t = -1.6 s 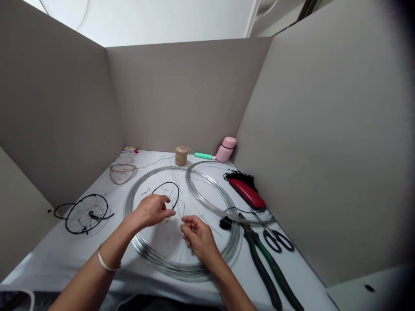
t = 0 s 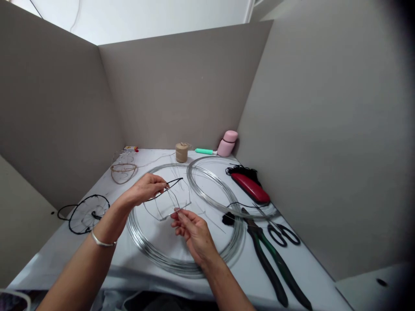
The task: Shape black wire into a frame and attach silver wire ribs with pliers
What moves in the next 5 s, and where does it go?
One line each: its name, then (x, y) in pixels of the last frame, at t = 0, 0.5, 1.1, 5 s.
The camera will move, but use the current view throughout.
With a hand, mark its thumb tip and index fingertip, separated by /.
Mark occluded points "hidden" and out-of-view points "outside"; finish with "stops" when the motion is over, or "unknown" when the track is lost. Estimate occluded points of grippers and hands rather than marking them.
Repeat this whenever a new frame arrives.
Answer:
black wire ring frame with silver ribs: (166, 197) (167, 191) (161, 197) (105, 225)
green-handled pliers: (268, 251) (268, 251) (268, 251) (189, 217)
short silver wire piece: (180, 213) (188, 214) (186, 214) (159, 231)
left hand: (168, 185)/(169, 191) (167, 189)/(169, 193) (170, 204)/(171, 211) (146, 223)/(143, 215)
right hand: (179, 213)/(177, 212) (189, 215)/(188, 223) (185, 206)/(183, 210) (189, 228)/(192, 226)

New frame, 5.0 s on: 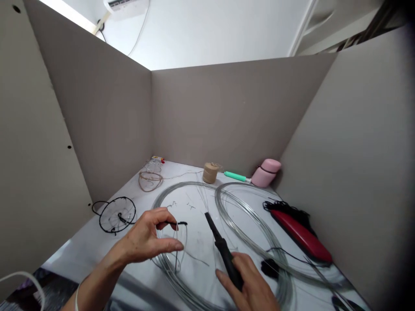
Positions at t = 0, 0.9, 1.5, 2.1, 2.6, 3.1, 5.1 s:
black wire ring frame with silver ribs: (174, 239) (182, 231) (180, 230) (179, 230) (173, 230) (173, 229) (174, 227)
green-handled pliers: (224, 251) (234, 257) (234, 257) (234, 257) (234, 257) (234, 257) (239, 267)
short silver wire piece: (195, 257) (189, 261) (188, 254) (188, 252) (193, 259) (196, 256) (197, 258)
left hand: (182, 243)/(178, 233) (191, 253)/(180, 245) (190, 244)/(181, 245) (188, 238)/(184, 247) (187, 251)/(191, 255) (174, 248)/(186, 243) (153, 225)/(156, 214)
right hand: (222, 265)/(225, 263) (186, 266)/(178, 265) (187, 257)/(179, 252) (188, 256)/(180, 253) (194, 261)/(187, 252) (203, 259)/(196, 255) (236, 291)/(235, 286)

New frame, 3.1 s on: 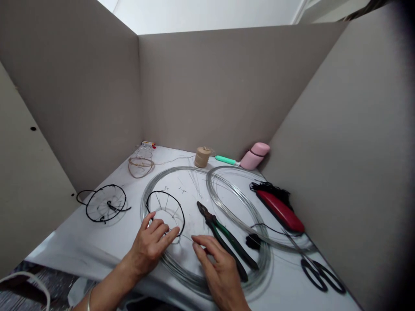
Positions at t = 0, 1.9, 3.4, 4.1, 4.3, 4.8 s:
black wire ring frame with silver ribs: (165, 216) (167, 213) (177, 211) (177, 216) (175, 229) (183, 221)
green-handled pliers: (223, 236) (230, 246) (197, 224) stops
left hand: (167, 234)/(179, 228) (145, 213)/(147, 202) (167, 189)/(173, 189) (166, 190)/(170, 192) (168, 200)/(171, 194) (175, 205)/(177, 201)
right hand: (196, 243)/(189, 238) (226, 267)/(224, 262) (192, 200)/(190, 208) (197, 208)/(190, 203) (188, 218)/(187, 203) (184, 208)/(180, 208)

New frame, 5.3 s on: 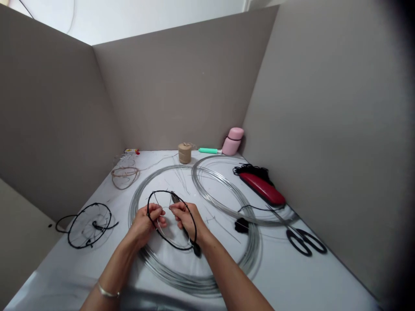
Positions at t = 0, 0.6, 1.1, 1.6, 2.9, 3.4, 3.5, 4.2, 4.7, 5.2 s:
black wire ring frame with silver ribs: (172, 220) (179, 224) (166, 215) (165, 209) (163, 210) (160, 212) (161, 212) (157, 220) (156, 227) (156, 237)
left hand: (165, 208)/(161, 209) (168, 211)/(165, 214) (160, 211)/(159, 214) (150, 213)/(152, 212) (148, 197)/(149, 190) (141, 209)/(143, 199) (143, 208)/(145, 198) (152, 198)/(154, 202) (159, 206)/(161, 209) (156, 205)/(158, 210)
right hand: (171, 208)/(169, 210) (177, 210)/(175, 210) (173, 211)/(171, 209) (182, 213)/(174, 214) (182, 207)/(179, 218) (180, 203)/(178, 216) (181, 203)/(179, 216) (181, 208)/(180, 214) (185, 208)/(180, 214) (171, 213)/(161, 218)

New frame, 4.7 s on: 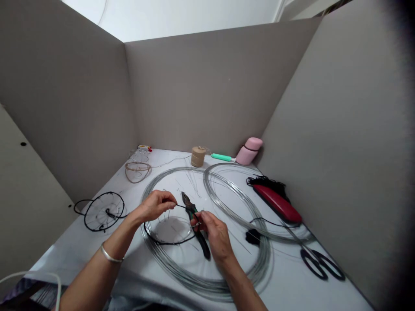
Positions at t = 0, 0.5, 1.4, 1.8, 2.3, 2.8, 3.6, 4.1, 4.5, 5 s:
black wire ring frame with silver ribs: (171, 225) (175, 234) (179, 237) (177, 235) (177, 235) (172, 230) (164, 211) (165, 205) stops
left hand: (174, 204)/(175, 208) (179, 203)/(179, 208) (186, 210)/(186, 214) (183, 208)/(185, 215) (187, 209)/(185, 214) (181, 207)/(180, 212) (165, 191)/(166, 196) (166, 187)/(168, 191) (165, 186)/(167, 191) (141, 191)/(149, 202)
right hand: (201, 210)/(194, 216) (190, 213)/(178, 216) (190, 220)/(187, 220) (184, 221)/(181, 221) (182, 227)/(182, 226) (183, 230)/(174, 223) (183, 199)/(179, 203) (185, 192)/(182, 200) (183, 189)/(181, 200) (188, 191)/(184, 200)

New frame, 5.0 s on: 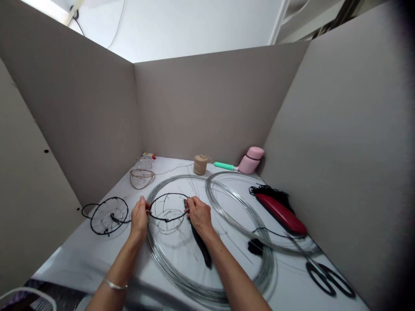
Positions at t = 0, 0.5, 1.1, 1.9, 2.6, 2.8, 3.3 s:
green-handled pliers: (200, 239) (200, 239) (200, 239) (200, 239) (200, 239) (199, 229) (201, 225)
left hand: (144, 196)/(152, 208) (151, 216)/(158, 215) (155, 221)/(154, 232) (162, 214)/(160, 207) (179, 219)/(182, 223) (176, 215)/(179, 220) (171, 198)/(173, 206)
right hand: (189, 198)/(185, 207) (189, 198)/(186, 206) (189, 199)/(186, 208) (184, 199)/(182, 209) (186, 222)/(186, 218) (199, 235)/(200, 230) (206, 235)/(208, 242)

